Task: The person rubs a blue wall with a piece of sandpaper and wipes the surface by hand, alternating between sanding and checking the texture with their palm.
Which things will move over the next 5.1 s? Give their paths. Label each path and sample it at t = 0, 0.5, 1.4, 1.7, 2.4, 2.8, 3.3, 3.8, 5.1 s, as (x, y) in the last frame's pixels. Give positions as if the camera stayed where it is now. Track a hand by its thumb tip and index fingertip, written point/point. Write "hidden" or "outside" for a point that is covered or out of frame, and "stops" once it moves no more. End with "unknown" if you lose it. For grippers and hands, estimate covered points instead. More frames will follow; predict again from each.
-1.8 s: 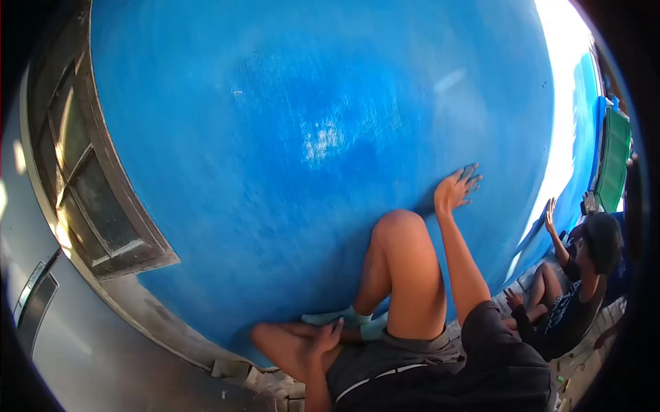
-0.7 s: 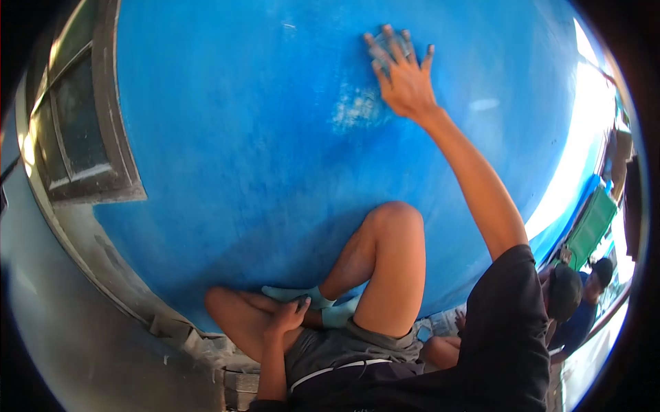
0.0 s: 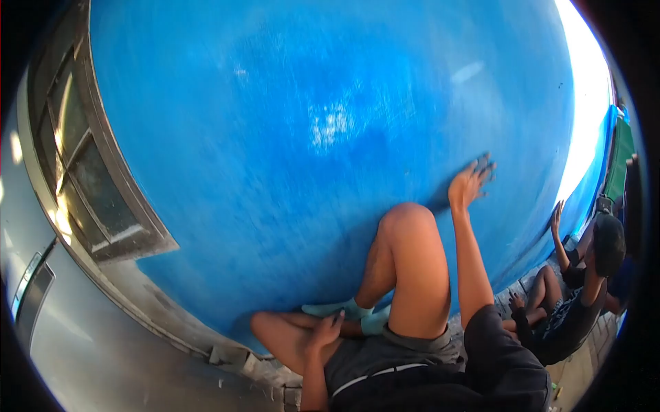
gray-blue sandpaper piece: (481, 171) (373, 82) (431, 96) (466, 130) (372, 75) (290, 197) (404, 67) (470, 158) (369, 115)
right hand: (474, 162)/(489, 155) (353, 93)/(355, 63) (415, 99)/(418, 73) (452, 129)/(461, 107) (354, 81)/(357, 52) (300, 208)/(270, 203) (390, 75)/(391, 49) (461, 155)/(474, 140) (363, 135)/(343, 116)

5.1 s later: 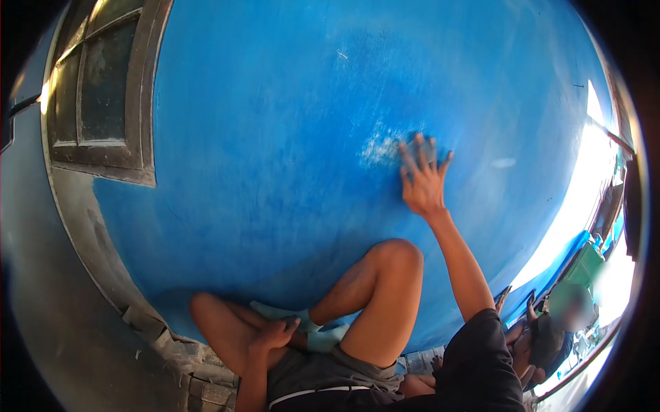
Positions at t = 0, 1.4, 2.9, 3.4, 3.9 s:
gray-blue sandpaper piece: (418, 156) (456, 277) (447, 131) (460, 192) (461, 194)
right hand: (402, 169)/(397, 145) (457, 272)/(462, 273) (428, 132)/(438, 109) (450, 188)/(468, 178) (450, 189)/(468, 179)

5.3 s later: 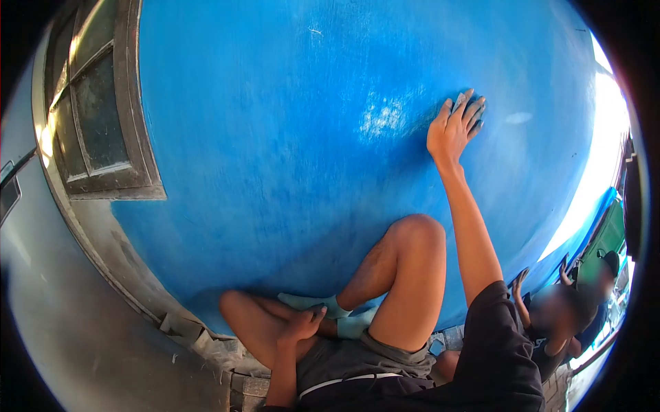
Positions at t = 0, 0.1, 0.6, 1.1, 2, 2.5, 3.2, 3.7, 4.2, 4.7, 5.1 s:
gray-blue sandpaper piece: (466, 109) (457, 110) (401, 116) (333, 128) (485, 141) (335, 80) (377, 62) (482, 181) (471, 87) (349, 109) (352, 37)

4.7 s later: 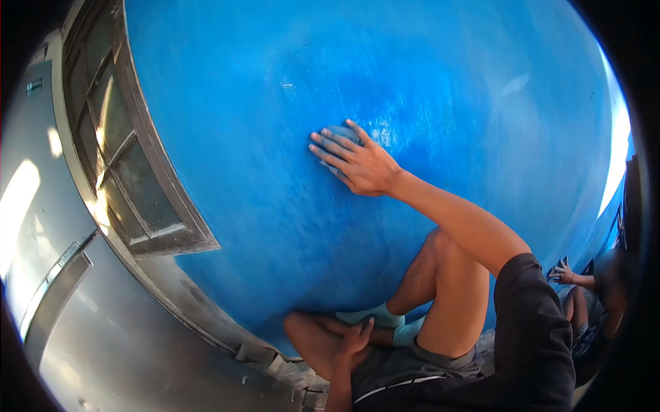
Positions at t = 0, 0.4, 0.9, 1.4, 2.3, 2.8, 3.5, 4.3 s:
gray-blue sandpaper piece: (338, 144) (315, 80) (313, 131) (320, 134) (352, 139) (358, 128) (358, 134) (349, 131)
left hand: (372, 320)/(369, 320) (357, 315)/(358, 316) (372, 319)/(371, 314) stops
right hand: (331, 171)/(311, 149) (303, 105)/(285, 83) (313, 146)/(298, 121) (320, 143)/(302, 122) (345, 160)/(325, 139) (343, 145)/(328, 120) (348, 153)/(328, 134) (339, 150)/(320, 130)

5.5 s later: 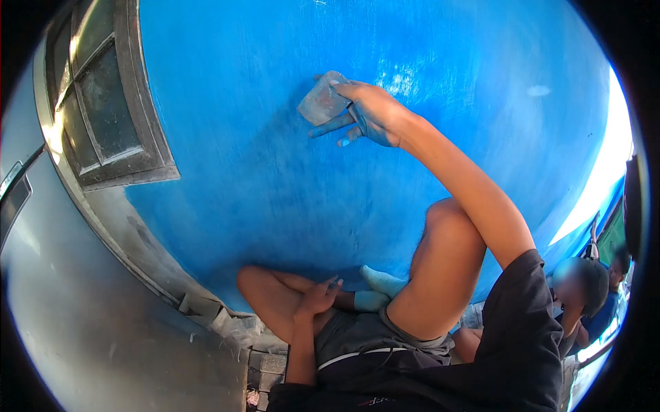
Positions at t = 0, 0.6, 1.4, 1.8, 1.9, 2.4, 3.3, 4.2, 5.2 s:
gray-blue sandpaper piece: (324, 100) (350, 71) (290, 193) (324, 257) (327, 259) (326, 261) (326, 263) (340, 260) (396, 71)
left hand: (341, 283)/(334, 276) (341, 282)/(333, 276) (285, 209)/(289, 201) (318, 251)/(318, 252) (324, 254)/(322, 255) (323, 255)/(320, 254) (325, 257)/(320, 255) (341, 256)/(335, 253) (374, 288)/(367, 272)
right hand: (333, 83)/(319, 88) (366, 57)/(339, 56) (278, 155)/(268, 178) (329, 79)/(284, 127) (336, 65)/(283, 114) (357, 63)/(298, 101) (344, 105)/(331, 72) (336, 231)/(307, 189) (403, 90)/(380, 56)

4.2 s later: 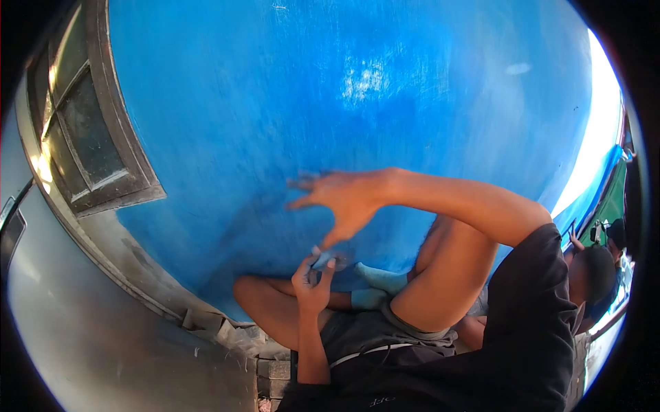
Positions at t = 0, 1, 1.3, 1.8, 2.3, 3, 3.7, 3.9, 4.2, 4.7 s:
gray-blue sandpaper piece: (329, 263) (361, 66) (358, 60) (353, 51) (340, 53) (329, 71) (331, 71) (343, 60) (338, 48) (334, 86)
left hand: (329, 259)/(323, 255) (370, 286)/(361, 270) (372, 285)/(361, 270) (370, 283)/(360, 270) (370, 284)/(360, 273) stops
right hand: (319, 234)/(286, 195) (372, 85)/(343, 53) (374, 67)/(351, 37) (343, 74)/(337, 39) (334, 82)/(320, 51) (333, 102)/(310, 79) (332, 100)/(311, 76) (338, 87)/(319, 61) (352, 39)/(355, 10) (347, 64)/(326, 63)

